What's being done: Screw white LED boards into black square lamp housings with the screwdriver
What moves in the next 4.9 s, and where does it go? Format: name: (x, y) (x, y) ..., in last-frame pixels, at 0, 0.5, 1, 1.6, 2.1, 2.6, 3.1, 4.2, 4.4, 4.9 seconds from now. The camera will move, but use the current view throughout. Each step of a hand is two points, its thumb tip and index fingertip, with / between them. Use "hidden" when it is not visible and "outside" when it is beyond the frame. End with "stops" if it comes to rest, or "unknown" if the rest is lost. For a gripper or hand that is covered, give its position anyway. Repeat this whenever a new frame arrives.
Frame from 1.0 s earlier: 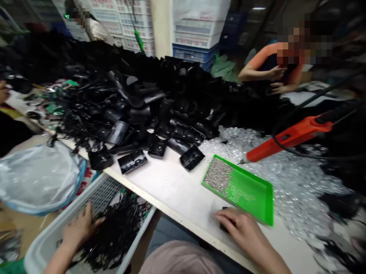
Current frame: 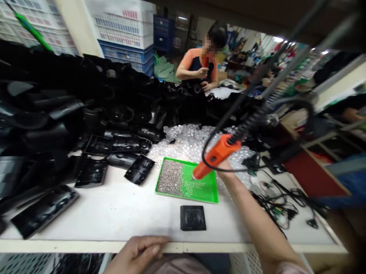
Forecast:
black square housing: (193, 218) (193, 218) (192, 218) (185, 215) (186, 208) (183, 205) stops
white LED board with black power cord: hidden hidden hidden hidden (282, 221) outside outside outside outside outside
clear plastic lens: hidden (194, 235) (193, 218) (188, 215) (190, 208) stops
right hand: (205, 150)/(202, 158) (206, 244)/(200, 233) (197, 228)/(195, 215) (204, 232)/(204, 217) (294, 212)/(288, 213) outside outside unknown

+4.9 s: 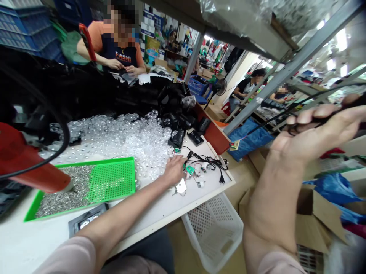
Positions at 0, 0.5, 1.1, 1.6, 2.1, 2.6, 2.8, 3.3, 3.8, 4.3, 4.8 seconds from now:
black square housing: (89, 221) (89, 221) (89, 221) (89, 221) (89, 221) (95, 231) (100, 228) (96, 231) (96, 232) (98, 229) (99, 229)
white LED board with black power cord: (233, 146) (194, 186) (134, 230) (120, 229) (95, 241) (86, 235) (82, 235) (83, 235) (85, 234) (83, 234) (89, 233)
left hand: (184, 169)/(189, 161) (199, 192)/(198, 181) (141, 218)/(151, 205) (106, 234)/(123, 218) (89, 238)/(103, 225) (82, 257)/(70, 226) (85, 251)/(82, 221) (79, 257)/(79, 224) (77, 256)/(80, 223) (81, 237)/(82, 221) (83, 236)/(83, 220)

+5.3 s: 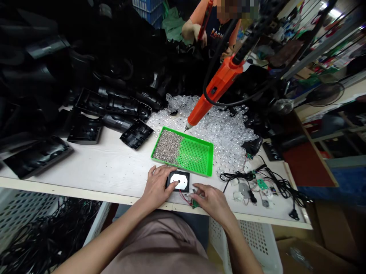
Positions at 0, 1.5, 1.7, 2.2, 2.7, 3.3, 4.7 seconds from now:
orange electric screwdriver: (215, 91) (215, 91) (215, 91) (241, 113) (246, 143) (233, 142) (265, 176)
black square housing: (178, 182) (172, 180) (177, 182) (181, 180) (183, 178) (184, 176) (183, 180)
small round metal plate: (193, 191) (174, 179) (180, 180) (183, 178) (184, 177) (184, 174) (184, 179)
left hand: (175, 181)/(176, 170) (172, 185)/(177, 170) (174, 184)/(175, 168) (181, 183)/(182, 175) stops
right hand: (194, 192)/(194, 188) (180, 185)/(176, 178) (207, 155)/(217, 135) (209, 130)/(212, 116) (238, 147)/(222, 131) (223, 151)/(213, 138) (242, 179)/(216, 151)

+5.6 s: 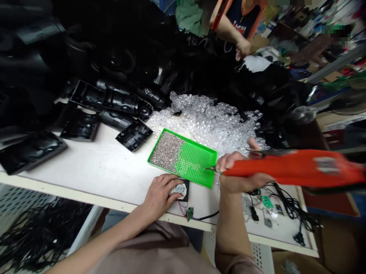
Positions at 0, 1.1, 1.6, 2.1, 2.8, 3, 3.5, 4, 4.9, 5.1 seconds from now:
orange electric screwdriver: (292, 169) (242, 201) (277, 214) (281, 239) (258, 208) (240, 198) (234, 203) (240, 220) (235, 163) (278, 186)
left hand: (181, 193)/(182, 183) (182, 193)/(183, 183) (180, 204)/(181, 198) (177, 207)/(180, 205) (175, 195)/(174, 179) (175, 194)/(175, 178) (176, 194)/(175, 179) (176, 195)/(177, 179) stops
right hand: (267, 177)/(243, 147) (234, 215)/(206, 175) (274, 232)/(220, 179) (282, 264)/(223, 193) (248, 232)/(217, 179) (229, 217)/(207, 175) (216, 218)/(198, 181) (243, 231)/(208, 179) (223, 170)/(214, 148) (264, 199)/(228, 152)

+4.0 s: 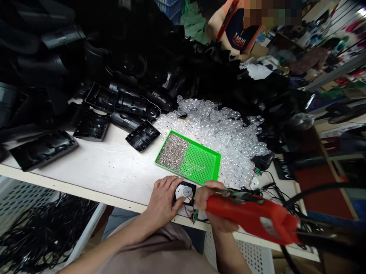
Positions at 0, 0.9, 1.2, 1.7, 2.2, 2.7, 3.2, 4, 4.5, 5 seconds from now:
orange electric screwdriver: (252, 215) (244, 163) (287, 184) (227, 198) (239, 175) (246, 162) (241, 174) (228, 206) (224, 201) (221, 196)
white LED board with black power cord: (184, 193) (187, 192) (188, 192) (185, 192) (184, 195) (188, 194) (188, 194) (185, 194) (185, 196) (188, 199)
left hand: (182, 195)/(184, 179) (180, 192)/(184, 178) (182, 193)/(185, 179) (182, 194)/(185, 180) (180, 194)/(185, 181) (181, 191)/(185, 181) (181, 191)/(185, 180) (182, 198)/(185, 180) (183, 198)/(185, 182) (189, 211)/(185, 181)
right hand: (255, 226)/(218, 178) (232, 171)/(222, 150) (276, 196)/(239, 153) (218, 212)/(199, 176) unknown

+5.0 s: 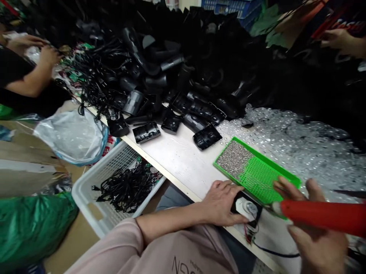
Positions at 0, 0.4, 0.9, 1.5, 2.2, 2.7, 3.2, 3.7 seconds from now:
orange electric screwdriver: (323, 215) (321, 171) stops
black square housing: (246, 209) (237, 200) (241, 204) stops
white LED board with black power cord: (246, 209) (246, 203) (308, 230) (229, 182) (117, 194) (129, 180) hidden hidden
small round metal plate: (250, 209) (253, 205) (313, 230) (240, 184) hidden hidden hidden hidden
left hand: (246, 221)/(244, 188) (240, 214)/(245, 192) (250, 217)/(257, 190) (259, 196)/(252, 188) (105, 184)/(127, 180) (127, 176)/(133, 169) unknown
right hand: (287, 219)/(284, 187) (246, 202)/(245, 196) (318, 238)/(315, 220) outside (133, 220)/(122, 207) (211, 224)/(201, 219) (300, 157)/(294, 156) (359, 197)/(331, 192)

